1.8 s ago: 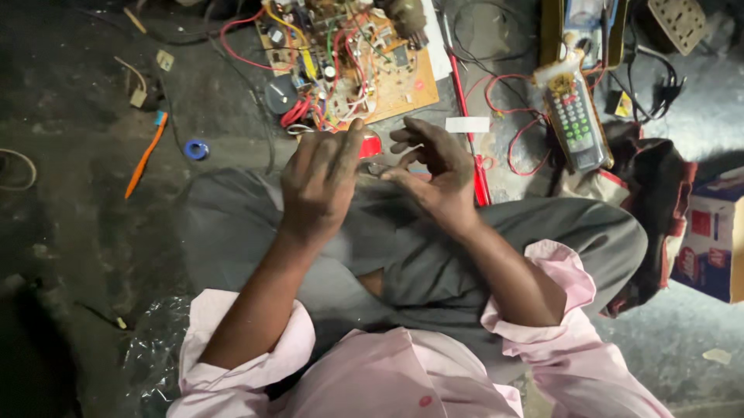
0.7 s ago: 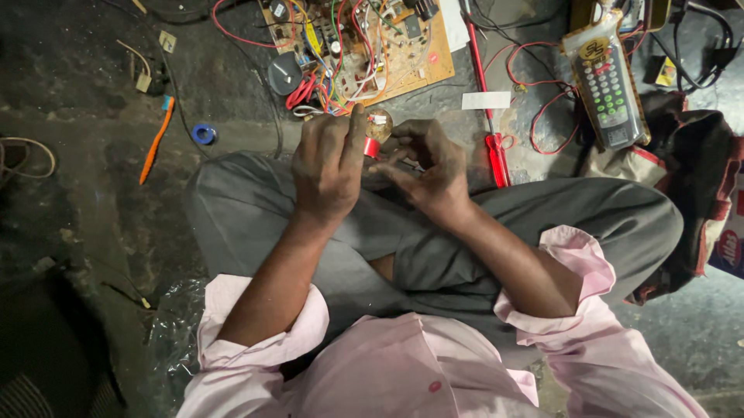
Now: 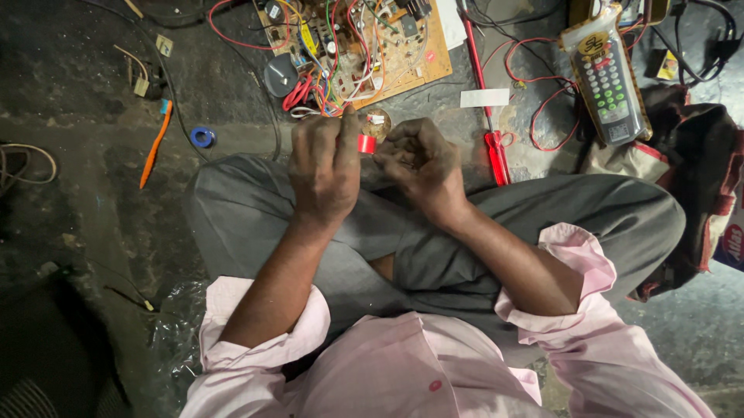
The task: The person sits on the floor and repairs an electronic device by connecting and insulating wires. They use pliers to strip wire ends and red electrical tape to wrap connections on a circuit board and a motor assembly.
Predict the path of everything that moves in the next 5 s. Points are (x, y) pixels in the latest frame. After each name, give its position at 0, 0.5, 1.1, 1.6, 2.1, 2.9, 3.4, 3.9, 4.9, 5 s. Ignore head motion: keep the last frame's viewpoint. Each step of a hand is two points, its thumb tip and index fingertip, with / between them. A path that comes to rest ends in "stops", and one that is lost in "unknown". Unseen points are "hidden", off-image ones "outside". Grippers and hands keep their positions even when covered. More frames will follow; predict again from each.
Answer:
red electrical tape roll: (362, 143) (353, 129) (358, 131) (360, 130) (301, 103) (352, 131) (352, 131) (352, 127) (363, 137) (360, 134)
strip of red tape: hidden hidden hidden hidden (360, 137) hidden hidden (383, 152) (403, 146) (401, 149)
left hand: (349, 133)/(344, 105) (351, 104)/(350, 124) (357, 106)/(352, 101) (366, 108)/(365, 121) (311, 83)/(318, 96) (370, 114)/(365, 133) (372, 115)/(372, 118) (365, 107)/(370, 118) (376, 131)/(377, 130) (353, 111)/(354, 112)
right hand: (384, 160)/(398, 136) (400, 147)/(419, 140) (394, 153)/(399, 127) (389, 140)/(410, 127) (391, 157)/(416, 146) (383, 152)/(393, 115) (383, 152)/(389, 120) (391, 145)/(395, 115) (412, 131)/(421, 129) (406, 159)/(403, 144)

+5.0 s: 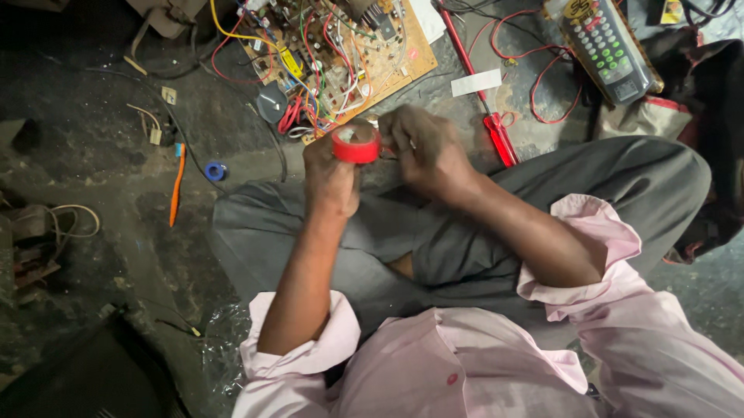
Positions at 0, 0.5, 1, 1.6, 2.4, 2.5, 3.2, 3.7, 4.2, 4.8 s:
red electrical tape roll: (356, 143) (220, 144) (222, 125) (195, 156) stops
strip of red tape: (388, 152) (401, 153) (407, 116) (404, 107) (363, 163) (361, 167) (392, 66) (294, 20) (299, 22) outside
left hand: (341, 124)/(343, 124) (211, 130)/(224, 141) (213, 114)/(224, 120) (176, 162)/(168, 171) (351, 163)/(341, 123) (350, 164)/(340, 125) outside outside outside outside
right hand: (396, 161)/(390, 148) (404, 137)/(418, 120) (402, 104)/(413, 64) (397, 92)/(411, 63) (352, 149)/(355, 110) (351, 158)/(345, 118) (391, 60)/(393, 62) (295, 24)/(303, 27) (305, 29)/(311, 31) outside

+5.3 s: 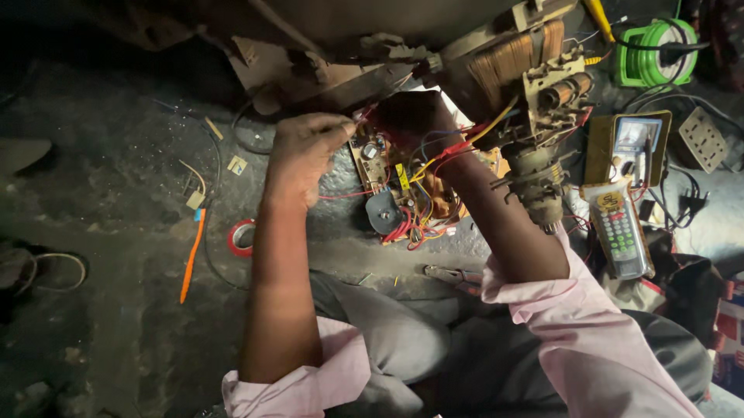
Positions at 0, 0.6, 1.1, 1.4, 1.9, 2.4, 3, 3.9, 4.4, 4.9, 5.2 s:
strip of red tape: (363, 116) (366, 133) (383, 130) (353, 119) (355, 116) (347, 101) (348, 101) (355, 131) (359, 116) (365, 100) (364, 97)
left hand: (351, 128)/(351, 127) (352, 126)/(353, 121) (353, 128)/(351, 117) (345, 122)/(345, 122) (344, 119)/(339, 126) (347, 117)/(342, 126) (349, 120)/(342, 127) (349, 114)/(345, 127) (345, 115)/(347, 125) (353, 113)/(352, 112) (348, 116)/(344, 126)
right hand: (374, 122)/(374, 119) (366, 126)/(358, 119) (382, 111)/(368, 118) (378, 110)/(374, 102) (375, 134)/(363, 110) (367, 126)/(363, 97) (375, 131)/(364, 113) (388, 132)/(377, 113) (383, 136)/(368, 112) (377, 102)/(369, 91) (374, 111)/(377, 86)

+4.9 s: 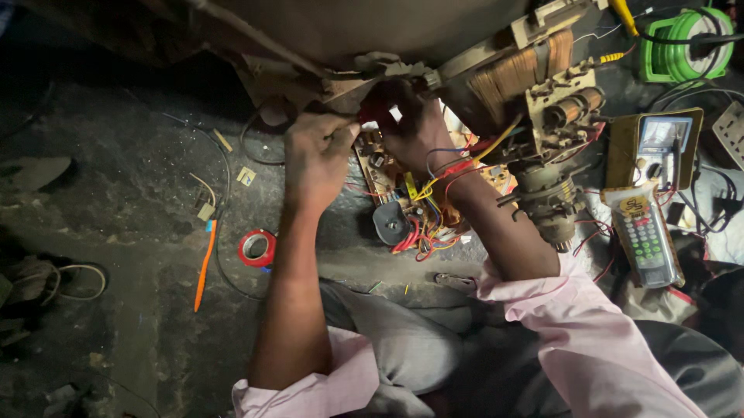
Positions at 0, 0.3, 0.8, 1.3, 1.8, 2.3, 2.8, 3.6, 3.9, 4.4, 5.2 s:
strip of red tape: (367, 113) (367, 110) (356, 110) (365, 131) (367, 117) (373, 119) (369, 118) (366, 107) (365, 103) (370, 111) (377, 122)
left hand: (355, 126)/(354, 126) (351, 128)/(348, 138) (353, 129)/(344, 141) (356, 122)/(355, 137) (353, 124)/(355, 138) (348, 123)/(339, 147) (354, 114)/(361, 119) (364, 122)/(354, 123) (355, 123)/(345, 139) (360, 123)/(355, 118) (355, 124)/(344, 144)
right hand: (380, 114)/(372, 103) (377, 123)/(380, 98) (385, 142)/(375, 116) (388, 139)/(390, 105) (394, 138)/(394, 108) (386, 143)/(395, 121) (391, 140)/(391, 123) (383, 118)/(375, 100) (385, 134)/(387, 101) (392, 141)/(387, 111) (399, 140)/(394, 119)

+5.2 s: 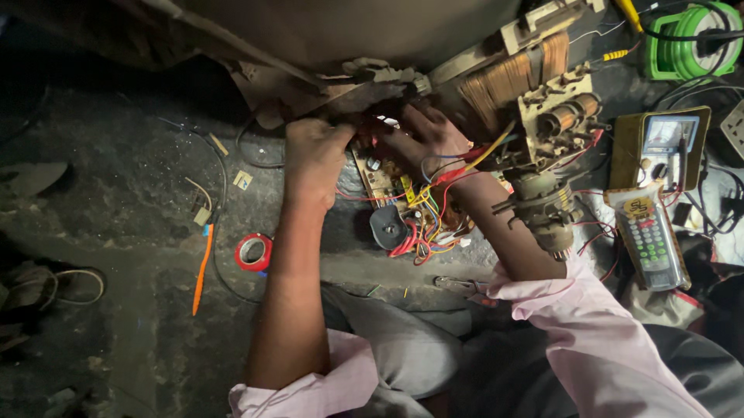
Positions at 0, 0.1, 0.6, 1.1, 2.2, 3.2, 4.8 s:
strip of red tape: (372, 125) (369, 123) (372, 114) (364, 107) hidden hidden hidden
left hand: (349, 128)/(338, 148) (351, 127)/(348, 142) (367, 124)/(362, 120) (359, 123)/(350, 146) (350, 131)/(341, 151) (362, 126)/(360, 118) (362, 129)/(367, 134)
right hand: (395, 144)/(390, 122) (396, 135)/(397, 111) (387, 119)/(384, 100) (389, 144)/(388, 113) (387, 156)/(380, 130) (381, 125)/(379, 110) (386, 138)/(385, 111)

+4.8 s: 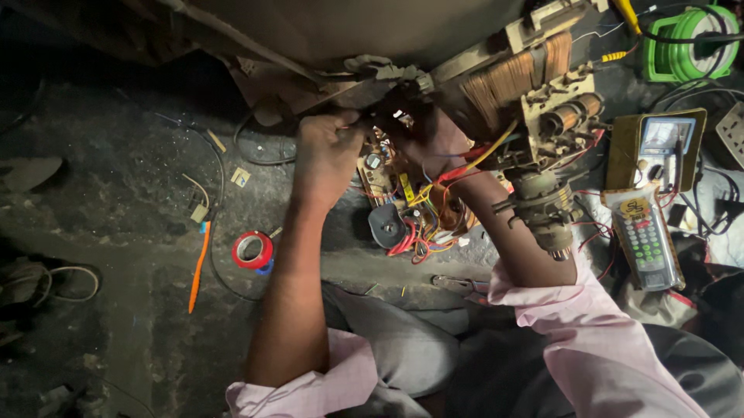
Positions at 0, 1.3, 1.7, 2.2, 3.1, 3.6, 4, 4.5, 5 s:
red electrical tape roll: (252, 250) (252, 250) (254, 262) (438, 289) (477, 299) (473, 299) (420, 280) (467, 303) (472, 303)
left hand: (362, 126)/(367, 132) (254, 189)/(246, 181) (235, 259)/(223, 251) (433, 306)/(436, 288) (469, 306)/(465, 299) (463, 297)/(461, 296) (431, 291)/(439, 281) (471, 305)/(471, 291) (494, 322)/(494, 305)
right hand: (386, 136)/(385, 109) (491, 249)/(480, 233) (514, 321)/(514, 310) (498, 355)/(531, 332) (505, 361)/(514, 357) (498, 366)/(501, 361) (483, 381)/(504, 390) (501, 348)/(535, 317) (510, 328)/(530, 313)

